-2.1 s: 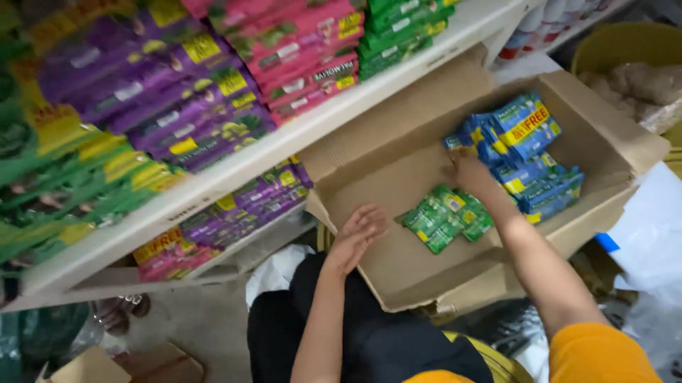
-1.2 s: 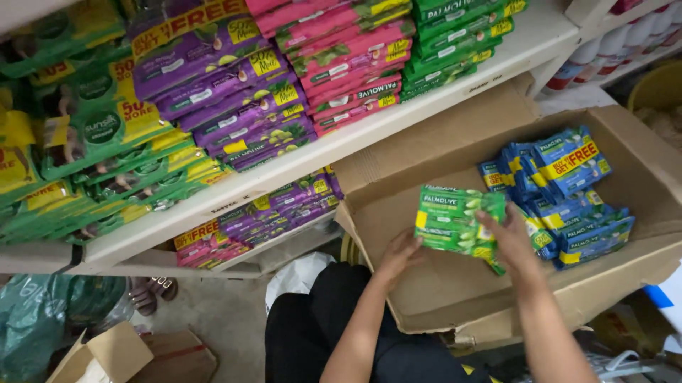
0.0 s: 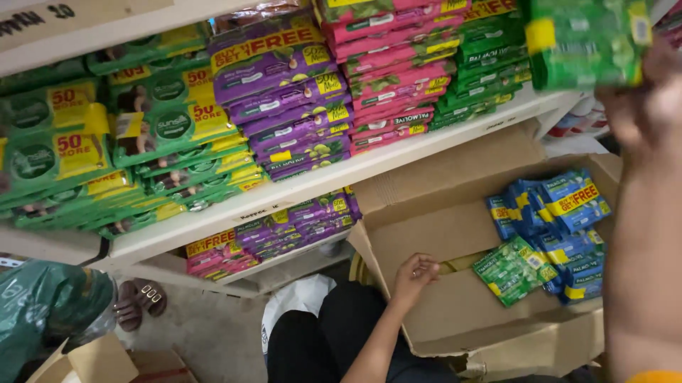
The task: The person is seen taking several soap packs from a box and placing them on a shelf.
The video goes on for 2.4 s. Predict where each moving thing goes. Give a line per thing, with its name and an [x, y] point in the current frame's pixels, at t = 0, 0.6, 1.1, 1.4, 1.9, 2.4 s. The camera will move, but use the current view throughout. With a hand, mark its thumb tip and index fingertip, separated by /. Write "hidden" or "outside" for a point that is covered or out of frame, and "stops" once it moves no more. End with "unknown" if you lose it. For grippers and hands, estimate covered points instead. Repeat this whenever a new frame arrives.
green Palmolive pack: [588, 40] [517, 12] hidden hidden hidden hidden
right hand: outside/[678, 20] [555, 5]/outside unknown

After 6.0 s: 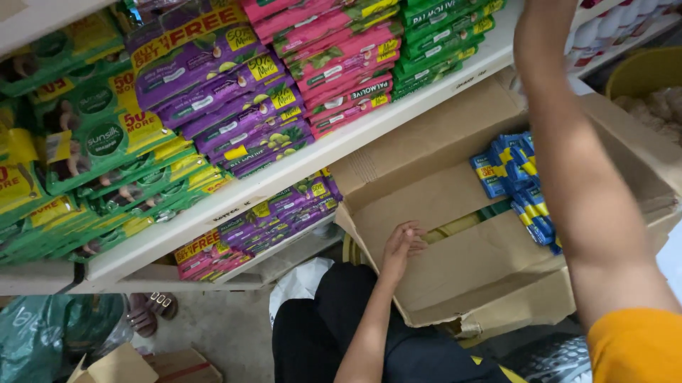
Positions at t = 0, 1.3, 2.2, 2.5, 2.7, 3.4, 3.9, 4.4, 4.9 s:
blue Palmolive promo pack: hidden [548, 155] [428, 248] [435, 252] [457, 239] [526, 36] [508, 41] stops
blue Palmolive pack: hidden [527, 191] [527, 191] [527, 191] [527, 191] hidden hidden [563, 176] [536, 190]
left hand: [408, 230]/[415, 224] [417, 245]/[416, 233] [419, 249]/[410, 232] [412, 249]/[406, 233] [412, 249]/[409, 236] [448, 265]/[445, 251] [442, 258]/[441, 245] [436, 243]/[435, 230] [429, 246]/[419, 227]

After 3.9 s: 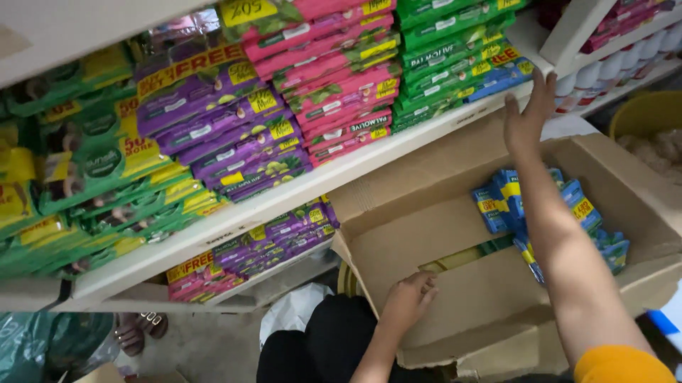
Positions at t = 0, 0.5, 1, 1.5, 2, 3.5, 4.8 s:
blue Palmolive pack: hidden [551, 212] [513, 232] [381, 273] [402, 274] [404, 288] [415, 278]
blue Palmolive promo pack: [517, 185] [517, 185] [517, 185] [523, 196] [577, 190] [511, 89] [511, 89]
left hand: [433, 291]/[433, 277] [428, 274]/[426, 261] [421, 277]/[412, 256] [378, 283]/[369, 272] [395, 290]/[381, 279] [400, 280]/[384, 273] [400, 256]/[391, 246]
right hand: [510, 99]/[537, 71] [526, 230]/[557, 192] [536, 235]/[544, 227] [493, 208]/[525, 185] [591, 203]/[599, 199] [458, 255]/[455, 242] [443, 319]/[438, 301]

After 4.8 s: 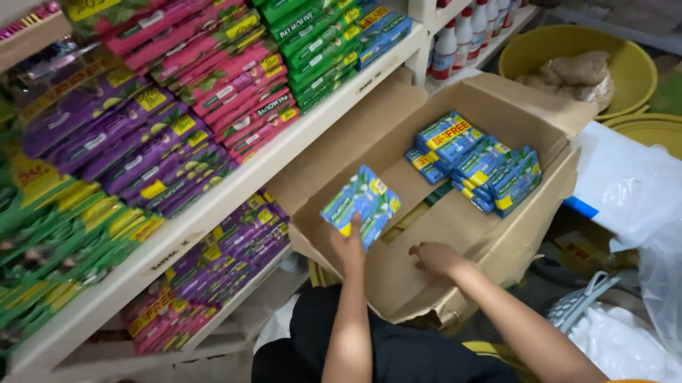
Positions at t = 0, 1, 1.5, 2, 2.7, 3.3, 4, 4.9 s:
blue Palmolive pack: [360, 206] [367, 217] [363, 213] [361, 217] [375, 222] [383, 210] [460, 11] [412, 6]
blue Palmolive pack: [516, 181] [467, 202] [425, 208] [454, 122] [390, 12] [394, 5] [394, 5] hidden
left hand: [357, 212]/[349, 208] [362, 225]/[354, 220] [356, 225]/[351, 221] [348, 234]/[346, 224] [359, 239]/[358, 231] [372, 232]/[367, 222] [407, 242]/[400, 228] [400, 239]/[397, 230]
right hand: [417, 264]/[409, 251] [484, 214]/[476, 196] [445, 196]/[445, 192] [493, 133]/[486, 125] [415, 11]/[419, 12] [422, 205]/[417, 204] [508, 21]/[505, 12] [452, 30]/[453, 29]

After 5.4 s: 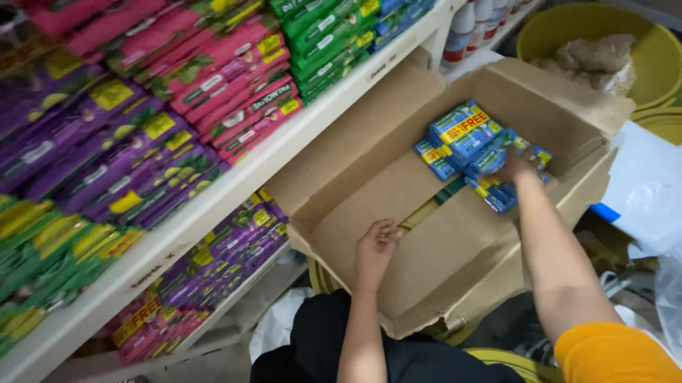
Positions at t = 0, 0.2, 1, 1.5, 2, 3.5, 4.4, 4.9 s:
blue Palmolive pack: [507, 160] [502, 157] [471, 180] [406, 214] [391, 216] [371, 220] [377, 228] [380, 229]
blue Palmolive pack: hidden hidden hidden [515, 172] [524, 164] [475, 129] outside outside
left hand: [399, 233]/[394, 221] [397, 232]/[391, 222] [404, 231]/[400, 225] [376, 227]/[365, 219] [352, 227]/[366, 213] [357, 228]/[358, 219] [353, 234]/[363, 225] [356, 235]/[366, 227]
right hand: [487, 174]/[519, 142] [504, 152]/[526, 152] [485, 167]/[505, 146] [538, 143]/[547, 140] [524, 155]/[548, 154] [504, 122]/[476, 124] outside outside

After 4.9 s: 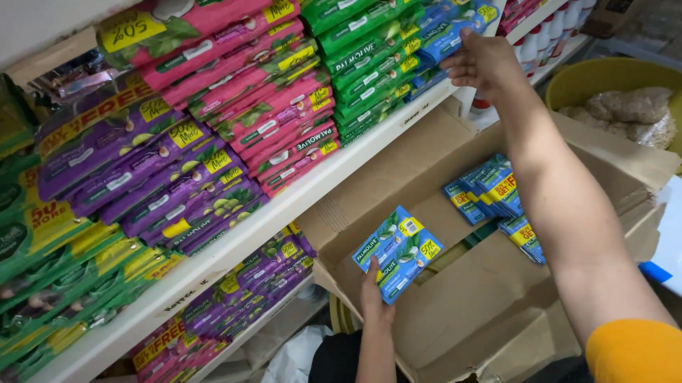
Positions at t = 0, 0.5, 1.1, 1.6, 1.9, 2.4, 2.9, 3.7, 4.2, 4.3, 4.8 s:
blue Palmolive pack: [397, 253] [398, 253] [394, 241] [393, 235] [396, 232] [514, 89] [463, 22] [455, 13] hidden hidden hidden
blue Palmolive promo pack: [499, 185] [499, 185] [499, 185] [499, 185] [499, 185] [499, 185] [499, 185] [499, 185] [499, 185] [502, 177] [487, 172]
left hand: [372, 259]/[382, 252] [373, 260]/[382, 254] [379, 249]/[380, 244] [398, 251]/[386, 241] [403, 253]/[391, 242] [421, 278]/[419, 263] [423, 281]/[417, 264] [421, 278]/[417, 265] [417, 272]/[412, 260] stops
right hand: [465, 28]/[452, 50] [446, 51]/[439, 75] [414, 244]/[415, 234] [418, 240]/[418, 231] [426, 233]/[424, 223] [548, 119]/[544, 104] [512, 1]/outside [506, 1]/outside [516, 185]/[531, 187] [515, 182]/[527, 188] [494, 176]/[496, 179]

